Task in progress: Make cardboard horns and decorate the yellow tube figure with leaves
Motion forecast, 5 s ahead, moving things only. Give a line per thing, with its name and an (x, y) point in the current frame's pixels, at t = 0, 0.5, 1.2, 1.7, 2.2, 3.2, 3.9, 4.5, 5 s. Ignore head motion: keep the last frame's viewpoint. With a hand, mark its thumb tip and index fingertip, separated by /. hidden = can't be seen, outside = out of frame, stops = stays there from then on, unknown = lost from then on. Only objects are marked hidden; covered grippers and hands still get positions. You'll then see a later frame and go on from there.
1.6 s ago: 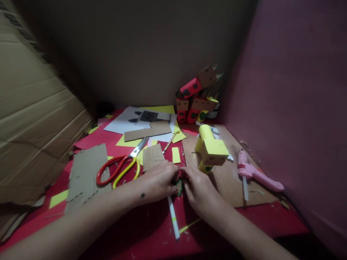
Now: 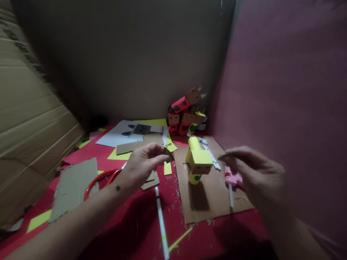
green-edged cardboard horn: (169, 154) (194, 146) (195, 147) (196, 148) stops
green-edged cardboard horn: (224, 157) (213, 149) (209, 148) stops
left hand: (171, 157)/(170, 156) (196, 146)/(195, 149) (197, 146)/(194, 149) (197, 147)/(197, 149) (197, 148)/(197, 150) stops
right hand: (224, 159)/(222, 156) (213, 148)/(212, 146) (209, 148)/(207, 146) stops

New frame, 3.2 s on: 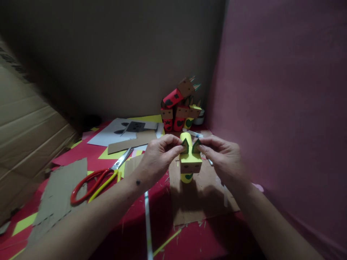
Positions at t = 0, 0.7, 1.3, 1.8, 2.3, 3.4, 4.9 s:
left hand: (184, 147)/(185, 149) (184, 147)/(185, 150) (184, 147)/(184, 149) (184, 147)/(185, 150) (182, 150)/(183, 155) (184, 151)/(184, 152) (183, 151)/(182, 158)
right hand: (196, 145)/(194, 141) (196, 146)/(195, 142) (196, 146)/(194, 142) (196, 145)/(195, 142) (195, 160)/(195, 146) (197, 149)/(197, 144) (195, 149)/(197, 149)

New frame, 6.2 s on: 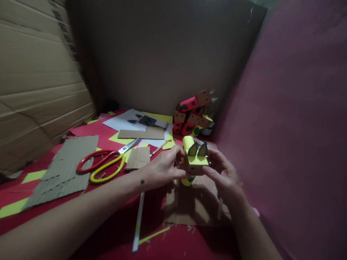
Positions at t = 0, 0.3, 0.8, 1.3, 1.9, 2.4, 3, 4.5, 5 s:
yellow tube animal figure: (194, 159) (193, 155) (196, 153) (196, 153) (192, 168) (191, 174) (171, 136) hidden hidden
green-edged cardboard horn: (192, 149) (191, 150) (199, 148) (212, 145) (212, 147) (214, 152) (179, 117) hidden hidden
green-edged cardboard horn: (202, 149) (200, 147) (205, 146) (216, 141) (204, 142) (202, 147) (168, 116) hidden hidden
left hand: (190, 175)/(185, 163) (194, 173)/(187, 161) (188, 174)/(190, 164) (174, 138)/(169, 134) (182, 144)/(188, 171) (186, 156)/(202, 190) (172, 133)/(177, 139) unknown
right hand: (202, 166)/(203, 150) (202, 162)/(202, 151) (190, 165)/(199, 157) (205, 160)/(207, 150) (214, 167)/(208, 157) (215, 170)/(209, 164) (229, 161)/(218, 150) (277, 170)/(262, 167) unknown

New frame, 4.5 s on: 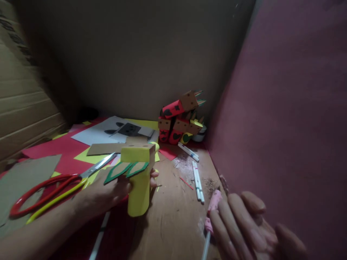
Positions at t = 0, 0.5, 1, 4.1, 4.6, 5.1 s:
yellow tube animal figure: hidden hidden (123, 164) (152, 195) (156, 193) (152, 193)
green-edged cardboard horn: hidden hidden (119, 144) (167, 161) (170, 162) (169, 158)
green-edged cardboard horn: hidden hidden (98, 149) (157, 158) (158, 159) (158, 156)
white marker with green tip: (101, 235) (101, 235) (101, 235) outside (240, 211) (200, 217)

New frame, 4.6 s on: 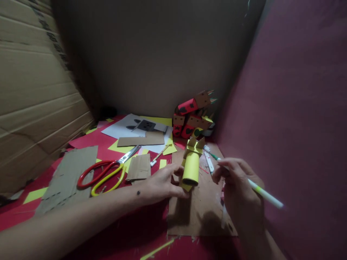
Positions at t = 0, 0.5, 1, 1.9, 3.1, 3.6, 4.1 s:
yellow tube animal figure: (191, 165) (189, 165) (185, 162) (162, 161) (162, 167) (160, 168) (158, 166)
green-edged cardboard horn: (201, 144) (198, 142) (195, 139) (169, 142) (172, 144) (169, 144) (168, 140)
green-edged cardboard horn: (192, 142) (190, 141) (184, 139) (160, 143) (161, 145) (157, 145) (156, 141)
white marker with green tip: (249, 183) (215, 186) (230, 181) (189, 185) (199, 187) (197, 187) (191, 187)
left hand: (192, 198)/(191, 179) (191, 159)/(196, 168) (193, 159)/(197, 167) (168, 164)/(170, 167) (166, 166)/(178, 165) (164, 167)/(174, 169) (160, 161)/(175, 162)
right hand: (229, 161)/(219, 165) (201, 179)/(194, 166) (217, 168)/(205, 166) (182, 176)/(180, 172) (183, 173)/(185, 170) (186, 176)/(186, 170) (186, 176)/(183, 172)

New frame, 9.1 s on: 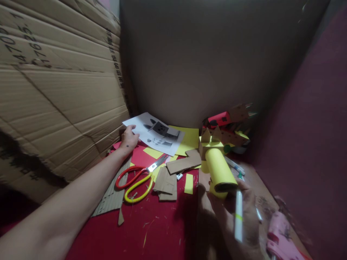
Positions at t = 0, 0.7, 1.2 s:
green-edged cardboard horn: (217, 134) (220, 140) (223, 145)
green-edged cardboard horn: (206, 135) (210, 139) (213, 143)

